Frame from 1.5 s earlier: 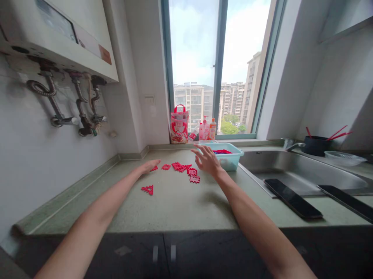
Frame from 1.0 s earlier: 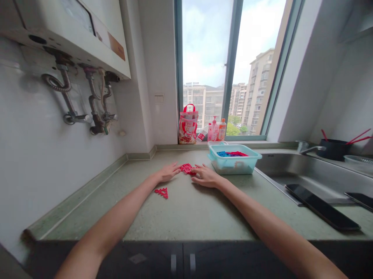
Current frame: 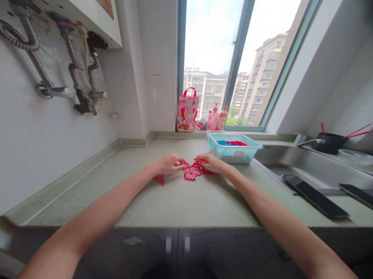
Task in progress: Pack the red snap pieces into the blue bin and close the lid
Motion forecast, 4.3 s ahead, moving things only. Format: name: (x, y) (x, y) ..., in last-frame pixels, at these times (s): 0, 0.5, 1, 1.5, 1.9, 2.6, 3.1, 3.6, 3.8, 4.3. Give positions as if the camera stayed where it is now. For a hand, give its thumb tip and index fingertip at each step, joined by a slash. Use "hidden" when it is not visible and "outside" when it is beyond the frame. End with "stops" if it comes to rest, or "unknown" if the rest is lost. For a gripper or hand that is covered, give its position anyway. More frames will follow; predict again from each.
red square snap piece: (178, 164) (170, 163) (163, 162) (161, 163) (168, 159) (182, 165) (184, 167) (180, 162) (186, 160) (193, 169)
red square snap piece: (176, 162) (176, 162) (176, 162) (176, 162) (176, 162) (185, 168) (187, 170) (182, 165) (188, 162) (195, 172)
red square snap piece: hidden (186, 171) (185, 169) (185, 169) (185, 169) (185, 169) (186, 171) (182, 164) (188, 162) (194, 173)
red square snap piece: hidden (197, 170) (196, 169) (196, 169) (196, 169) (206, 163) (205, 167) (194, 176) stops
red square snap piece: (200, 162) (201, 162) (202, 162) (202, 162) (202, 157) (207, 161) (206, 165) (194, 175) stops
red square snap piece: (208, 171) (208, 171) (208, 171) (208, 171) (208, 171) (208, 171) (207, 169) (195, 178) stops
left hand: (186, 168)/(188, 166) (184, 169)/(187, 170) (162, 171)/(170, 161) (158, 167)/(163, 158) (167, 165)/(172, 159) (185, 171)/(184, 165) (189, 174)/(187, 169) (184, 169)/(183, 162) (188, 166)/(188, 159) (196, 178)/(197, 168)
right hand: (200, 163)/(193, 160) (198, 160)/(192, 155) (201, 163)/(200, 163) (201, 164)/(200, 161) (202, 161)/(198, 155) (209, 167)/(206, 161) (209, 174)/(204, 165) (199, 186)/(192, 174) (200, 186)/(195, 170) (207, 168)/(201, 165)

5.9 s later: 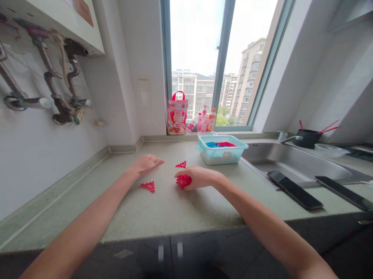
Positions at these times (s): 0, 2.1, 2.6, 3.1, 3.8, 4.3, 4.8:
red triangular snap piece: (149, 186) (149, 186) (149, 186) (149, 186) (166, 170) (173, 171) (173, 170)

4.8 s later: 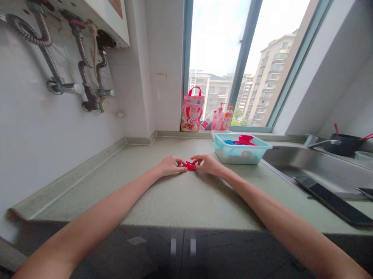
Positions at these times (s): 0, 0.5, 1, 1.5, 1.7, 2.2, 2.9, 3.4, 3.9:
red triangular snap piece: (186, 165) (185, 166) (185, 165) (188, 167) (189, 166) (187, 165) (188, 165) (188, 164) (222, 130)
red triangular snap piece: (191, 165) (190, 166) (190, 165) (188, 159) (190, 163) (188, 165) (188, 164) (189, 162) (223, 129)
left hand: (188, 170)/(186, 167) (186, 170)/(184, 167) (184, 167)/(182, 167) (184, 164)/(181, 166) (186, 167)/(183, 162) (185, 167)/(182, 168) (185, 167)/(182, 167) (184, 165)/(181, 165) (183, 156)/(181, 154)
right hand: (195, 167)/(189, 161) (195, 168)/(187, 163) (195, 168)/(189, 167) (193, 162)/(190, 161) (193, 165)/(189, 163) (191, 165)/(190, 165) (194, 167)/(194, 167) (193, 167)/(193, 166) (227, 137)/(228, 136)

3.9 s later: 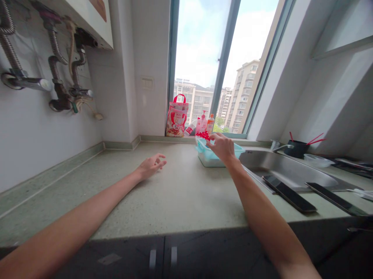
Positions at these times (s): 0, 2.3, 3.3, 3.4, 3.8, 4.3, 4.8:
light blue plastic bin: (217, 153) (167, 157) (169, 157) (169, 157) (168, 159) (174, 168) (174, 170)
white lid with teal handle: (202, 139) (202, 139) (201, 142) (202, 143) (208, 132) hidden hidden
left hand: (167, 161)/(165, 159) (142, 144)/(147, 142) (143, 145)/(149, 142) (143, 145)/(149, 143) (145, 146)/(150, 151) (148, 144)/(159, 147) (150, 143)/(157, 142)
right hand: (208, 142)/(209, 141) (202, 154)/(203, 148) (206, 148)/(210, 143) (207, 149)/(211, 143) (217, 148)/(218, 140) (192, 152)/(186, 141) (186, 151)/(180, 150)

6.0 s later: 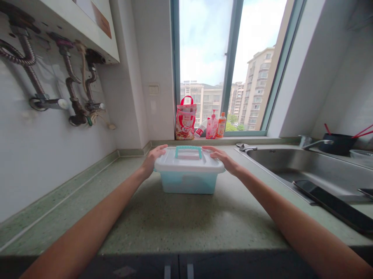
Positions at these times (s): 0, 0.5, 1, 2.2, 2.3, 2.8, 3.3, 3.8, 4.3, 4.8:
light blue plastic bin: (189, 177) (187, 179) (189, 178) (186, 178) (187, 178) (215, 157) (217, 156) (221, 154) (232, 152) (232, 154)
white lid with teal handle: (189, 159) (187, 160) (189, 159) (187, 158) (187, 159) (214, 143) (220, 142) (224, 141) (231, 140) (231, 142)
left hand: (166, 151)/(168, 146) (165, 152)/(169, 152) (166, 152)/(164, 156) (158, 150)/(162, 149) (154, 150)/(159, 152) (157, 151)/(163, 156) (164, 155)/(168, 160) (167, 158)/(169, 163) (169, 161)/(169, 164) (169, 161)/(169, 166)
right hand: (210, 155)/(202, 149) (210, 153)/(204, 144) (208, 152)/(210, 150) (218, 154)/(210, 158) (217, 154)/(213, 158) (219, 145)/(227, 149) (215, 157)/(209, 148) (219, 155)/(212, 147) (243, 142)/(242, 142) (239, 143)/(235, 142)

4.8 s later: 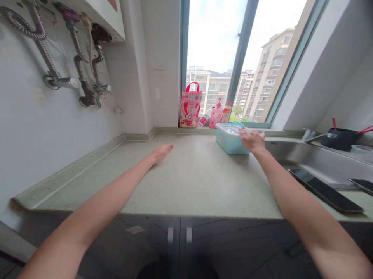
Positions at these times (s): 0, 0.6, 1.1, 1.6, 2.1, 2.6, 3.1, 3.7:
light blue plastic bin: (234, 142) (240, 142) (240, 142) (234, 142) (220, 140) (190, 161) stops
white lid with teal handle: (234, 130) (239, 131) (239, 131) (235, 130) (221, 130) (190, 145) stops
left hand: (174, 146)/(173, 151) (177, 156)/(175, 151) (176, 156)/(175, 151) (176, 155)/(174, 151) (174, 146)/(172, 141) unknown
right hand: (242, 132)/(238, 131) (196, 161)/(193, 155) (212, 147)/(208, 137) (230, 137)/(239, 134) (222, 140)/(230, 137) (213, 140)/(210, 140) unknown

